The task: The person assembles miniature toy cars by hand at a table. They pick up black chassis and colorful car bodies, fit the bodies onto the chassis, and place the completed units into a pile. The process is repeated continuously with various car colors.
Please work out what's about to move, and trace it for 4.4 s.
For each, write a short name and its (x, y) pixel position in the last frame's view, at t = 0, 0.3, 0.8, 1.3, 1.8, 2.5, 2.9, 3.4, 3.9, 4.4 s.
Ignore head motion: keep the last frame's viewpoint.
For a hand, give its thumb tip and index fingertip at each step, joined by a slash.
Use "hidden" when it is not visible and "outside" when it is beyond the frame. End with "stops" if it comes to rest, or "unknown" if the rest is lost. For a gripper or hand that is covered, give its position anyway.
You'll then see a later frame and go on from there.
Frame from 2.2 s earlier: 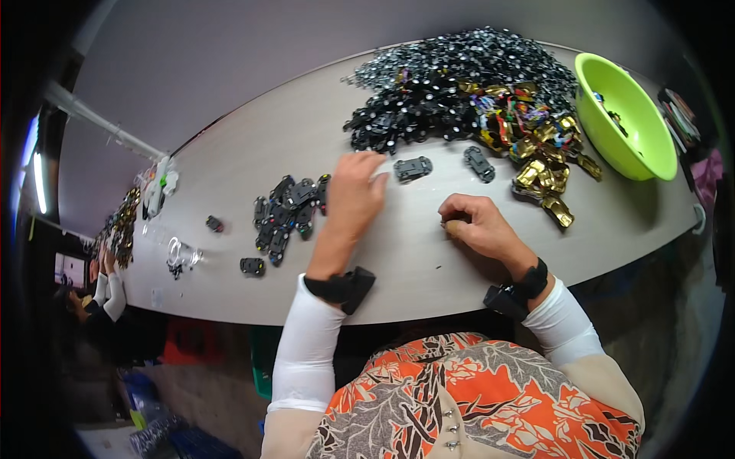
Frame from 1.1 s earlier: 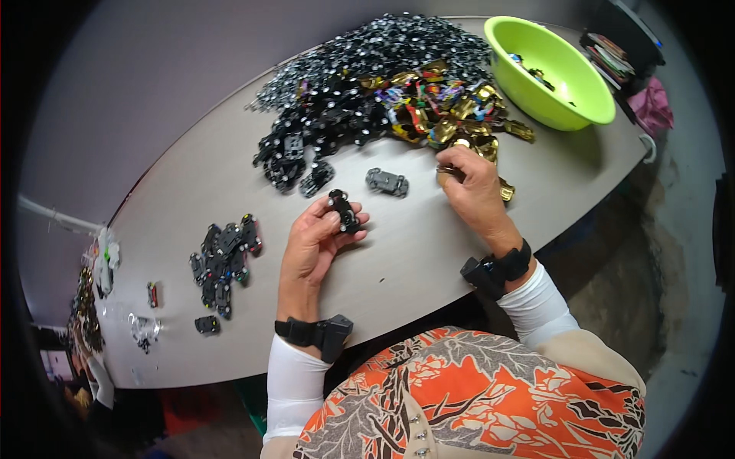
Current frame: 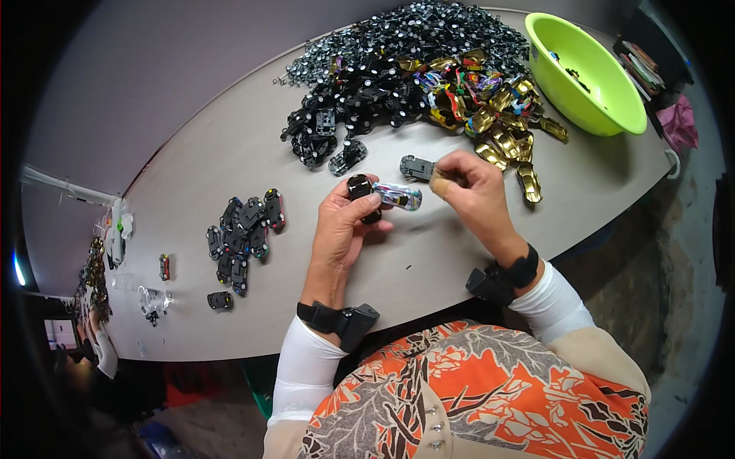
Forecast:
black toy car chassis: (363, 195) (381, 200) (380, 196) (379, 193) (384, 195) (394, 199) (405, 202) (400, 203) (394, 211) (395, 214)
silver-blue toy car body: (397, 196) (407, 184) (414, 182) (412, 184) (410, 184) (399, 202) (407, 206) (404, 207) (397, 216) (396, 214)
left hand: (378, 198)/(377, 179) (399, 208)/(394, 189) (370, 186)/(382, 173) (371, 189)/(372, 163) (378, 194)/(378, 167) (393, 208)/(392, 184) (402, 210)/(406, 188) (399, 220)/(398, 195) (408, 222)/(405, 207) (407, 224)/(404, 209)
right hand: (435, 183)/(436, 171) (422, 183)/(423, 180) (411, 190)/(415, 172) (410, 194)/(415, 166) (408, 203)/(413, 172) (403, 215)/(397, 187) (404, 210)/(402, 190) (413, 209)/(410, 197) (422, 214)/(421, 211) (414, 213)/(411, 207)

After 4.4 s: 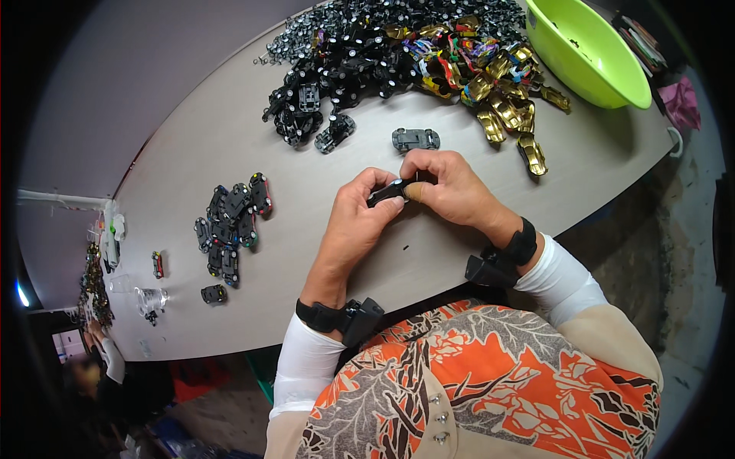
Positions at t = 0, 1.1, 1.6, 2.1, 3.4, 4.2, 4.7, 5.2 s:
black toy car chassis: (387, 193) (392, 197) (326, 201) (255, 264) stops
black toy car chassis: (416, 140) (416, 140) (416, 140) (416, 140) (385, 170) (391, 172) (397, 179) (404, 186)
silver-blue toy car body: (389, 190) (394, 197) (327, 200) hidden hidden hidden hidden hidden
dark toy car body with gold interior: (490, 125) (490, 125) (490, 125) (477, 124) (408, 160) (405, 163) (403, 179) (409, 189)
left hand: (402, 201)/(398, 185) (402, 206)/(406, 195) (331, 210)/(332, 191) (365, 160)/(370, 130) (386, 171)/(387, 144) (394, 178)/(391, 146) (401, 184)/(399, 153) (401, 180)/(410, 161)
right hand: (409, 189)/(406, 183) (417, 197)/(413, 194) (412, 191)/(402, 180) (486, 138)/(478, 130) (413, 160)/(408, 137) (410, 176)/(410, 146) (408, 189)/(397, 163) (409, 185)/(407, 170)

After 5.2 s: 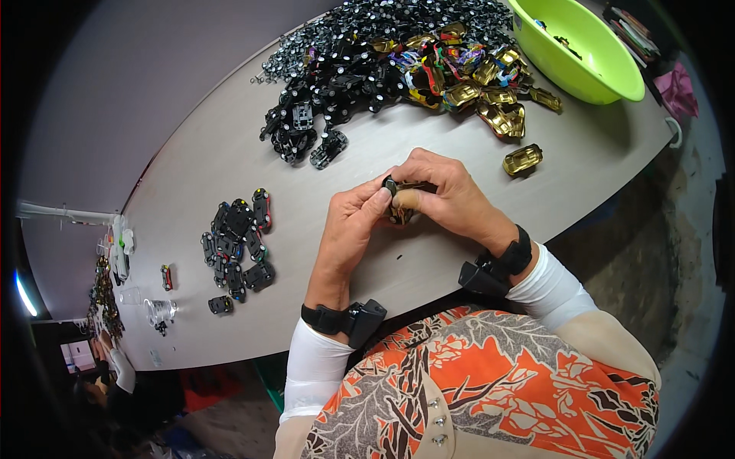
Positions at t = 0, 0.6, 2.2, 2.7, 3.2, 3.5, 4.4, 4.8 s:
black toy car chassis: (394, 199) (398, 189) (368, 196) (392, 211) (392, 219) (392, 211) (259, 254) hidden
dark toy car body with gold interior: (400, 201) (401, 191) (371, 194) (394, 211) (394, 218) (394, 210) hidden hidden
left hand: (390, 192)/(400, 173) (392, 197)/(397, 172) (373, 186)/(371, 172) (401, 217)/(404, 203) (403, 225)/(407, 213) (400, 216)/(405, 209) (270, 242)/(262, 228) (383, 187)/(382, 173)
right hand: (399, 196)/(397, 182) (407, 191)/(406, 177) (411, 195)/(404, 191) (411, 209)/(407, 205) (411, 211)/(406, 209) (413, 204)/(411, 201) (488, 175)/(479, 166) (528, 171)/(521, 145)

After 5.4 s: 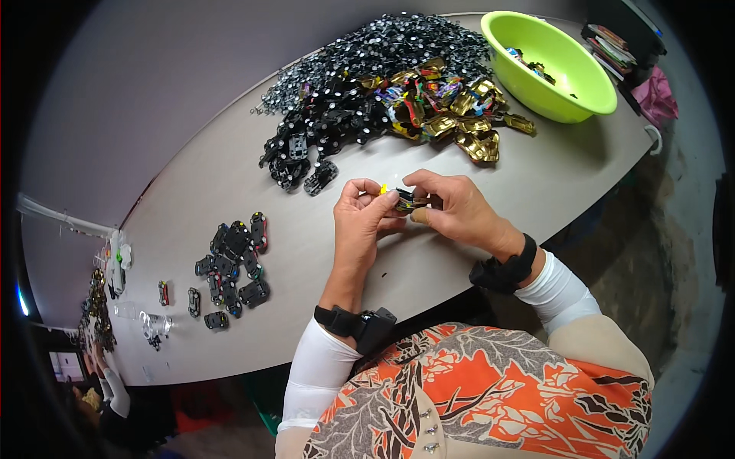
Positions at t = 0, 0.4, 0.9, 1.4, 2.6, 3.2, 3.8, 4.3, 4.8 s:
black toy car chassis: (320, 177) (320, 177) (320, 177) (320, 177) (333, 198) (366, 201) (352, 194) (353, 201) (359, 204)
yellow, black and gold toy car body: (401, 200) (386, 196) (372, 178) (377, 180) (389, 204) (388, 187) (394, 170) (382, 190) (378, 194)
yellow, black and gold toy car body: (405, 195) (393, 178) (390, 170) (392, 159) (400, 158) stops
left hand: (392, 194)/(379, 186) (377, 194)/(365, 178) (351, 184)/(364, 184) (357, 185)/(361, 195) (331, 209)/(327, 192) (379, 197)/(376, 184) (348, 191)/(350, 173) (353, 202)/(350, 179) (361, 208)/(357, 184)
right hand: (417, 210)/(410, 184) (405, 183)/(394, 162) (395, 183)/(396, 170) (395, 177)/(402, 175) (399, 209)/(390, 196) (394, 199)/(381, 182) (395, 178)/(389, 146) (383, 204)/(379, 168) (381, 210)/(372, 177)

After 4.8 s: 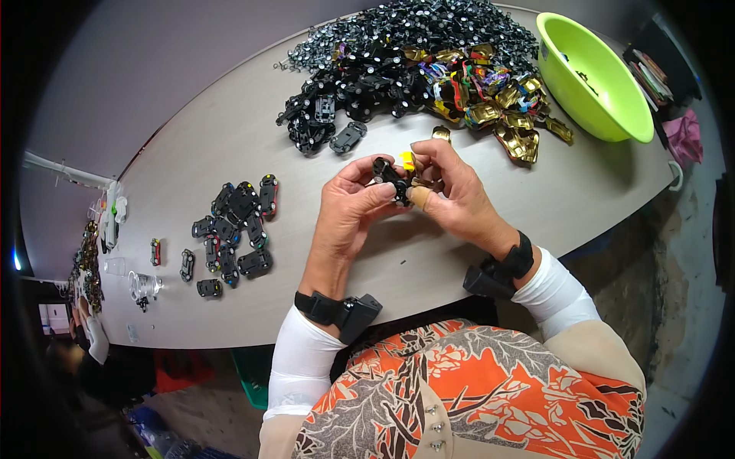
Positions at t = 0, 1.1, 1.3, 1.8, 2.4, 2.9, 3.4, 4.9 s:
black toy car chassis: (392, 181) (408, 189) (411, 189) (398, 199) (402, 203) (386, 186) (403, 196) (271, 231)
yellow, black and gold toy car body: (413, 174) (412, 187) (413, 187) (401, 196) (404, 203) (387, 187) (405, 197) hidden
left hand: (393, 186)/(390, 159) (407, 193)/(410, 165) (408, 189)/(414, 165) (408, 199)/(412, 184) (415, 213)/(414, 208) (387, 186)/(378, 168) (409, 206)/(410, 186) (352, 147)/(343, 135)
right hand: (414, 192)/(411, 155) (421, 198)/(414, 178) (419, 194)/(416, 175) (428, 188)/(428, 182) (424, 202)/(423, 199) (427, 193)/(421, 187) (434, 194)/(435, 194) (436, 165)/(438, 160)

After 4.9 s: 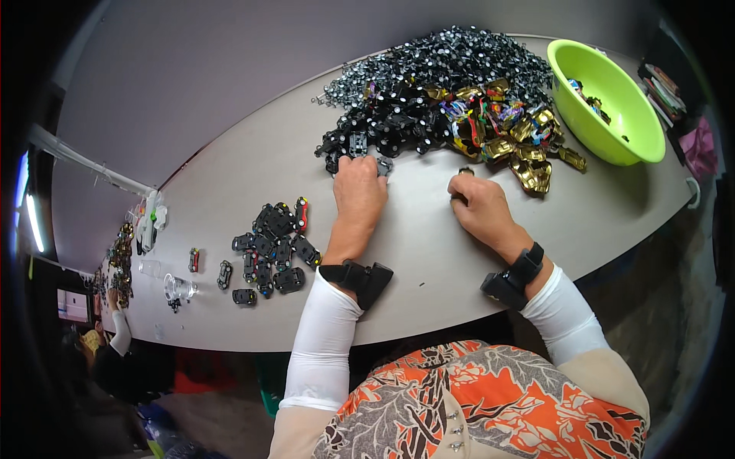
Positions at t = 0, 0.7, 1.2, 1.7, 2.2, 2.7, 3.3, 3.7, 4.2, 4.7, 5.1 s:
black toy car chassis: (378, 166) (401, 210) (419, 216) (415, 215) (415, 216) (398, 212) (408, 210) (413, 214) (417, 219) (425, 217) (418, 229)
yellow, black and gold toy car body: (464, 176) (424, 204) (431, 208) (424, 207) (427, 214) (438, 205) (436, 204) (430, 206) (420, 215) (428, 214) (422, 224)
left hand: (380, 181)/(372, 171) (422, 204)/(413, 196) (434, 212)/(433, 194) (430, 215)/(434, 195) (414, 207)/(421, 192) (403, 216)/(407, 185) (407, 214)/(409, 182) (414, 218)/(415, 185) (420, 223)/(420, 197) (424, 223)/(427, 200) (423, 227)/(426, 210)
right hand: (453, 199)/(455, 195) (458, 195)/(456, 180) (443, 210)/(439, 197) (435, 213)/(435, 202) (429, 217)/(427, 200) (452, 198)/(437, 183) (444, 211)/(445, 181) (436, 221)/(437, 196) (432, 228)/(424, 205) (435, 223)/(430, 203) (436, 229)/(434, 216)

